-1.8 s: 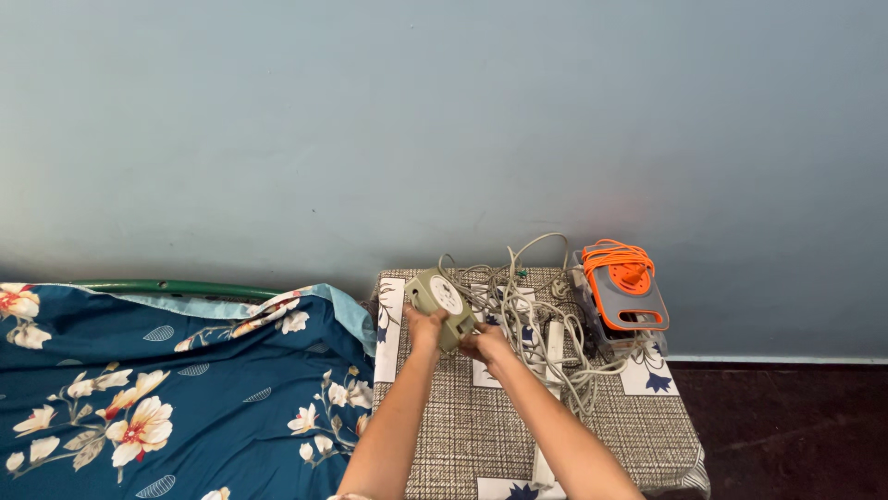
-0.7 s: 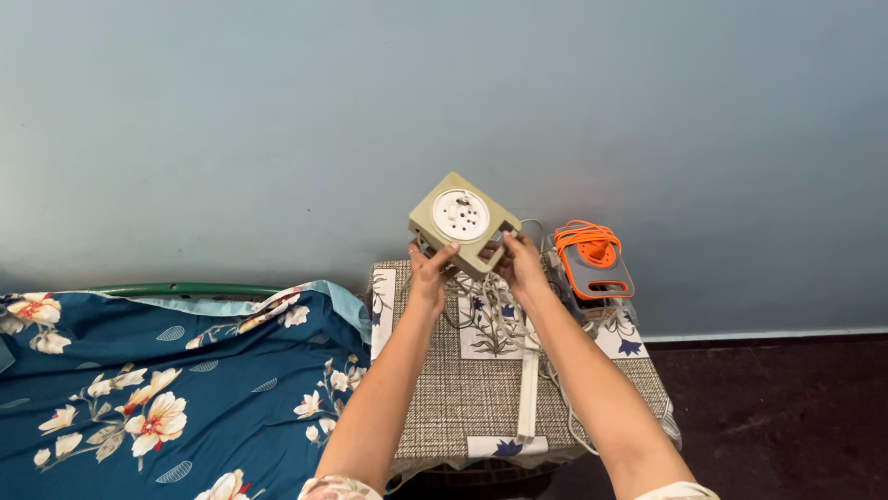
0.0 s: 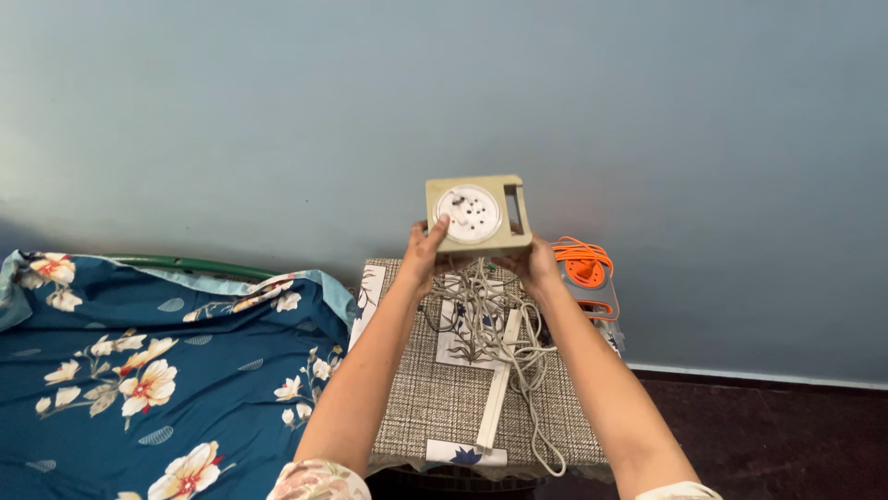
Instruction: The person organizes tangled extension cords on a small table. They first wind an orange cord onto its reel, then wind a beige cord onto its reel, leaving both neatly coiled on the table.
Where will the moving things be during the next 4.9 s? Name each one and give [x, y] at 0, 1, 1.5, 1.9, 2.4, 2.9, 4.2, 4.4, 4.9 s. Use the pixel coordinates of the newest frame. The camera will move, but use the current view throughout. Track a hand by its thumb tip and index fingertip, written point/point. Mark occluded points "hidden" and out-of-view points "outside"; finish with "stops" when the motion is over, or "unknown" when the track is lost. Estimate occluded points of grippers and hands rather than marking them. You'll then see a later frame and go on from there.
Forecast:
olive-beige extension reel: [476, 215] [383, 146] [396, 199] [390, 195] [387, 199] [436, 202] [329, 177] [373, 210] [388, 220]
grey-beige reel cord: [497, 312] [489, 301] [487, 320] [446, 288] [418, 297] [425, 296] [441, 216] [442, 199] [477, 255]
left hand: [445, 216]/[432, 221] [341, 165]/[359, 173] [359, 208]/[374, 218] [350, 207]/[366, 218] [345, 209]/[361, 221] [399, 210]/[406, 220] [311, 194]/[299, 204] [351, 220]/[338, 234] [367, 230]/[359, 244]
right hand: [526, 225]/[504, 225] [498, 281]/[512, 283] [503, 339]/[533, 299] [475, 300]/[477, 261] [443, 306]/[434, 276] [451, 271]/[446, 247] [505, 144]/[487, 154] [508, 132]/[503, 124] [520, 209]/[518, 193]

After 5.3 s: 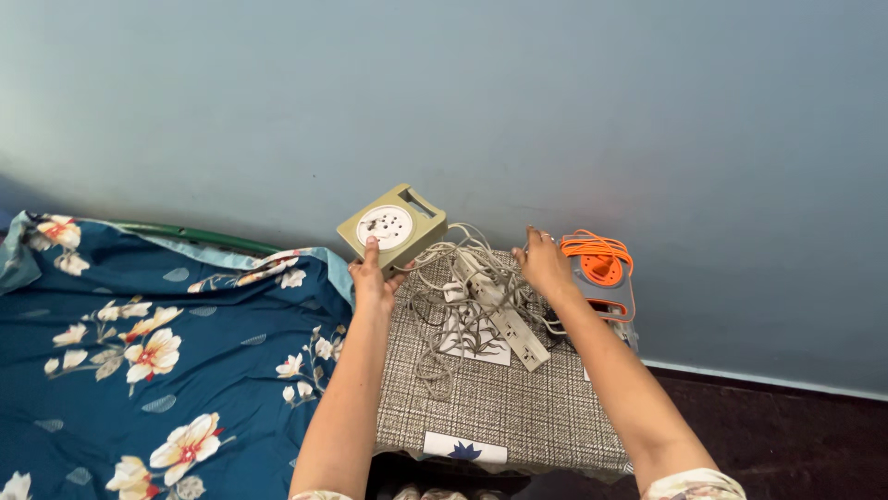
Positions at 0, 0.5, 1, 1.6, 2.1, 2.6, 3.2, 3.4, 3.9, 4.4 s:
olive-beige extension reel: [391, 228] [389, 237] [372, 211] [368, 178] [378, 182] [385, 184] [389, 229] [388, 232] [384, 239] [398, 212]
grey-beige reel cord: [479, 285] [461, 307] [473, 255] [550, 108] [536, 88] [522, 67] [478, 225] [466, 253] [459, 249] [540, 137]
white power strip: [508, 319] [488, 294] [476, 300] stops
left hand: [370, 237]/[371, 246] [371, 246]/[367, 257] [354, 224]/[351, 234] [349, 192]/[345, 208] [362, 195]/[352, 212] [370, 198]/[355, 214] [375, 238]/[361, 253] [375, 242]/[362, 256] [373, 247]/[359, 259] [384, 220]/[370, 230]
right hand: [514, 247]/[527, 228] [488, 330]/[472, 297] [502, 236]/[496, 242] outside/[612, 8] unknown

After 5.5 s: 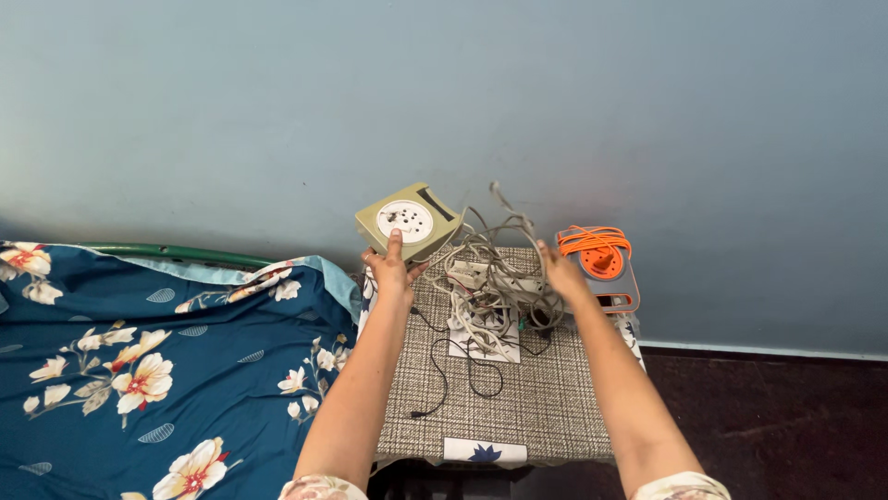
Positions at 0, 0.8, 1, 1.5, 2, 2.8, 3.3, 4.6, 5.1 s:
olive-beige extension reel: [409, 224] [413, 225] [422, 220] [432, 216] [470, 255] [491, 233] [469, 192] [449, 146] [486, 232]
grey-beige reel cord: [506, 257] [513, 278] [503, 290] [506, 290] [529, 329] [492, 357] [486, 355] [496, 265] [527, 301]
left hand: [396, 231]/[377, 241] [397, 234]/[376, 237] [401, 230]/[385, 233] [402, 222]/[391, 219] [432, 236]/[430, 225] [436, 228]/[456, 236] [420, 201]/[436, 200] [420, 154]/[396, 145] [461, 209]/[444, 198]
right hand: [541, 244]/[547, 247] [543, 289]/[552, 253] [542, 234]/[538, 205] [492, 264]/[501, 261] [487, 224]/[513, 211] [487, 235]/[488, 223] [475, 237]/[475, 232] [498, 227]/[491, 228] [495, 224]/[508, 209]

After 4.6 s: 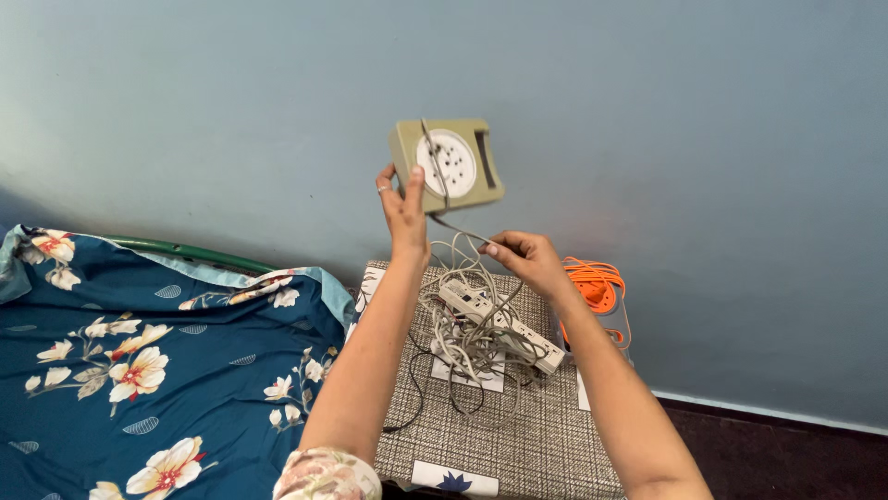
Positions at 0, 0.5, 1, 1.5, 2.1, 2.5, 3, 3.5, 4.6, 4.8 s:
olive-beige extension reel: [447, 165] [480, 252] [473, 270] [480, 292] [506, 273] [481, 182] [403, 205] [446, 227] [389, 211] [359, 207]
grey-beige reel cord: [486, 285] [512, 323] [517, 343] [514, 361] [497, 354] [485, 303] [462, 280] [460, 304] [533, 267] [534, 258]
left hand: [417, 171]/[399, 161] [455, 227]/[443, 216] [443, 242]/[440, 235] [439, 261]/[454, 251] [475, 266]/[476, 247] [428, 191]/[438, 181] [370, 228]/[385, 216] [408, 241]/[428, 233] [361, 227]/[376, 217] [334, 227]/[351, 218]
right hand: [487, 247]/[482, 248] [484, 244]/[500, 230] [498, 247]/[498, 235] [495, 243]/[481, 248] [516, 228]/[499, 235] [499, 272]/[497, 265] [478, 288]/[474, 281] [460, 293]/[461, 286] [606, 252]/[607, 247] [651, 255]/[650, 249]

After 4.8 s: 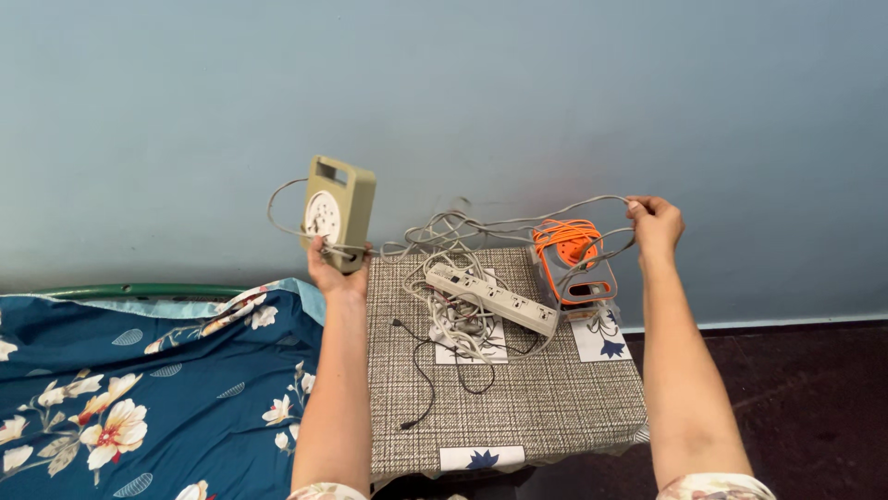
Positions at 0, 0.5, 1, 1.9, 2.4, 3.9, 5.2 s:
olive-beige extension reel: [337, 212] [257, 222] [347, 167] [206, 185] [203, 197] [458, 200] [460, 199]
grey-beige reel cord: [520, 229] [530, 254] [449, 267] [480, 225] [551, 310] [514, 301] [520, 313]
left hand: [316, 239]/[330, 226] [243, 251]/[253, 235] [321, 199]/[333, 185] [184, 219]/[198, 200] [182, 229]/[187, 215] [427, 208]/[416, 203] [411, 202]/[419, 199]
right hand: [633, 204]/[630, 199] [704, 220]/[703, 215] [466, 255]/[465, 236] [612, 209]/[603, 209] [614, 243]/[622, 241] [478, 223]/[487, 202] [475, 265]/[475, 261]

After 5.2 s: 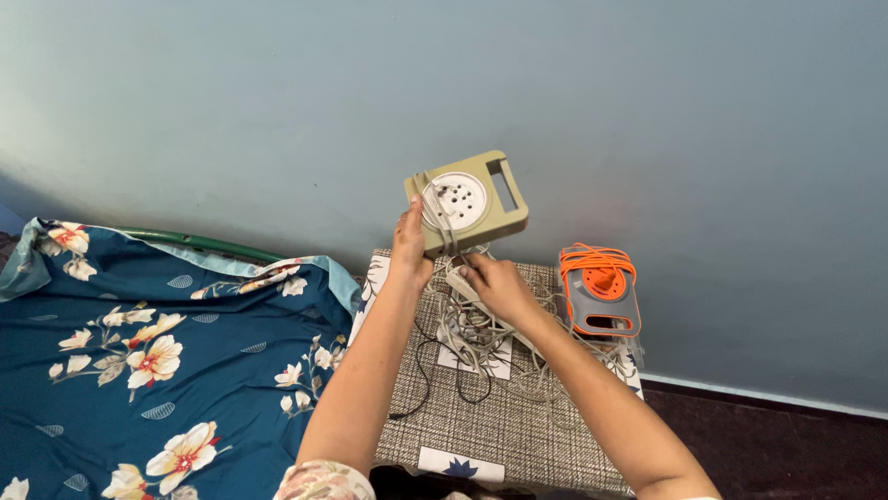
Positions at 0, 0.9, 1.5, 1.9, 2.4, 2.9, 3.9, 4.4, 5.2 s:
olive-beige extension reel: [465, 203] [459, 249] [469, 284] [471, 285] [471, 232] [459, 218] [450, 206] [413, 210] [453, 250]
grey-beige reel cord: [499, 326] [532, 338] [539, 345] [542, 356] [523, 352] [499, 330] [493, 320] [532, 333] [520, 325]
left hand: [414, 197]/[428, 197] [435, 227]/[420, 224] [444, 243]/[449, 255] [436, 243]/[453, 259] [421, 221]/[443, 223] [407, 218]/[427, 213] [404, 211]/[410, 214] [376, 207]/[367, 210] [429, 224]/[411, 217]
right hand: [462, 269]/[466, 266] [473, 244]/[483, 232] [474, 244]/[487, 236] [485, 230]/[490, 242] [468, 239]/[469, 228] [455, 270]/[454, 256] [460, 258]/[457, 266] [495, 284]/[493, 288] [479, 246]/[479, 238]

